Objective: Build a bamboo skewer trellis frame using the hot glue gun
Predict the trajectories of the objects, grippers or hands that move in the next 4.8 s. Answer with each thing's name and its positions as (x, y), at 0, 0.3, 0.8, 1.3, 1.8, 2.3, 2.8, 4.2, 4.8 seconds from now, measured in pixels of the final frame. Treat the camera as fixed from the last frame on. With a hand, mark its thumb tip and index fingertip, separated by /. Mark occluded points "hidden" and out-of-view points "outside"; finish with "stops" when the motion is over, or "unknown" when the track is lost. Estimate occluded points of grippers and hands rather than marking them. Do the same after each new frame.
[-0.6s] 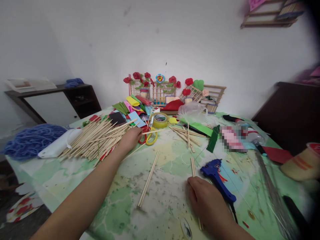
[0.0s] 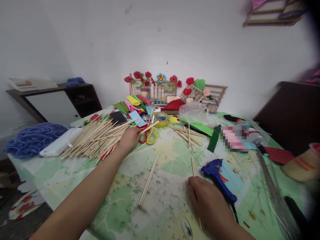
left hand: (141, 133)/(140, 135) (142, 133)/(141, 133) (163, 155)/(159, 152) (157, 154)/(158, 153) (155, 153)/(157, 152) (173, 162)/(176, 153) (180, 177)/(183, 164) (174, 178)/(172, 183) (175, 178)/(172, 181)

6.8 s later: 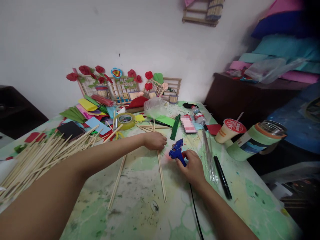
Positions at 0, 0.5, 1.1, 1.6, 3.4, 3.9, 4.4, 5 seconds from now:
left hand: (160, 149)/(158, 150) (163, 149)/(159, 150) (163, 149)/(159, 149) (159, 129)/(158, 130) (142, 149)/(142, 152) (127, 159)/(129, 155) (122, 160)/(121, 158) (122, 162)/(122, 160)
right hand: (179, 158)/(182, 159) (180, 157)/(183, 158) (181, 156)/(184, 156) (179, 156)/(181, 157) (175, 162)/(179, 161) (178, 159)/(183, 158) (160, 167)/(166, 173) (162, 168)/(166, 175)

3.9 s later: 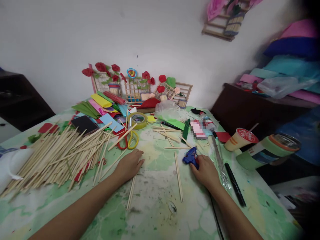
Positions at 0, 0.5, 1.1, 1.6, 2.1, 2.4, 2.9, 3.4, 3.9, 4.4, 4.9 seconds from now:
pair of bamboo skewers: (178, 148) (178, 148) (178, 148) (178, 148) (178, 148) (178, 148) (178, 148) (181, 149) (180, 148) (161, 142) (157, 147)
left hand: (143, 158)/(143, 154) (138, 159)/(136, 157) (137, 161)/(137, 159) (137, 160)/(137, 159) (137, 160)/(136, 160) (136, 160)/(136, 160) (138, 157)/(137, 158) (172, 147)/(174, 150) (168, 146)/(169, 149) (149, 139)/(148, 142) (147, 147)/(147, 148)
right hand: (192, 163)/(196, 162) (176, 169)/(181, 176) stops

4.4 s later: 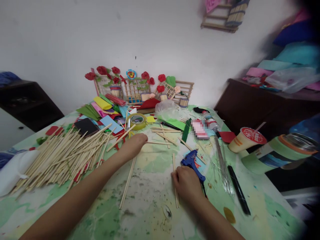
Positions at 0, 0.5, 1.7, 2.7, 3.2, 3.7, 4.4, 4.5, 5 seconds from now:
pair of bamboo skewers: (159, 143) (154, 148) (155, 155) (152, 153) (153, 153) (152, 152) (153, 155) stops
left hand: (145, 140)/(145, 143) (143, 148)/(143, 149) (148, 153)/(148, 155) (133, 149)/(133, 151) (135, 151)/(134, 153) (134, 153)/(134, 154) stops

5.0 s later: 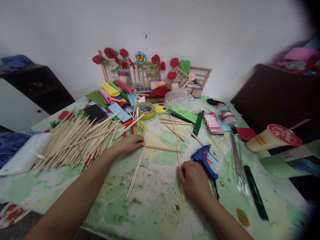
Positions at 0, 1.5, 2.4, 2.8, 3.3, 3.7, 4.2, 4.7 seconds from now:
left hand: (144, 143)/(143, 146) (145, 146)/(146, 139) (146, 143)/(146, 142) (147, 143)/(147, 144) (146, 145)/(146, 146) (146, 144)/(145, 146) (145, 145)/(146, 147) (146, 144)/(148, 147)

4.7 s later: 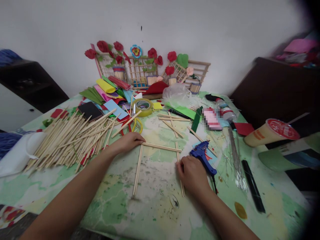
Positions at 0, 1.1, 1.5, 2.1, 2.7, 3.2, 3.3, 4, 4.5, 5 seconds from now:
left hand: (143, 142)/(146, 144) (151, 146)/(151, 143) (153, 145)/(150, 148) (150, 142)/(149, 141) (142, 145)/(139, 146) (144, 143)/(141, 140) (145, 144)/(142, 138) (142, 144)/(143, 140) (142, 142)/(143, 141) (144, 142)/(143, 142)

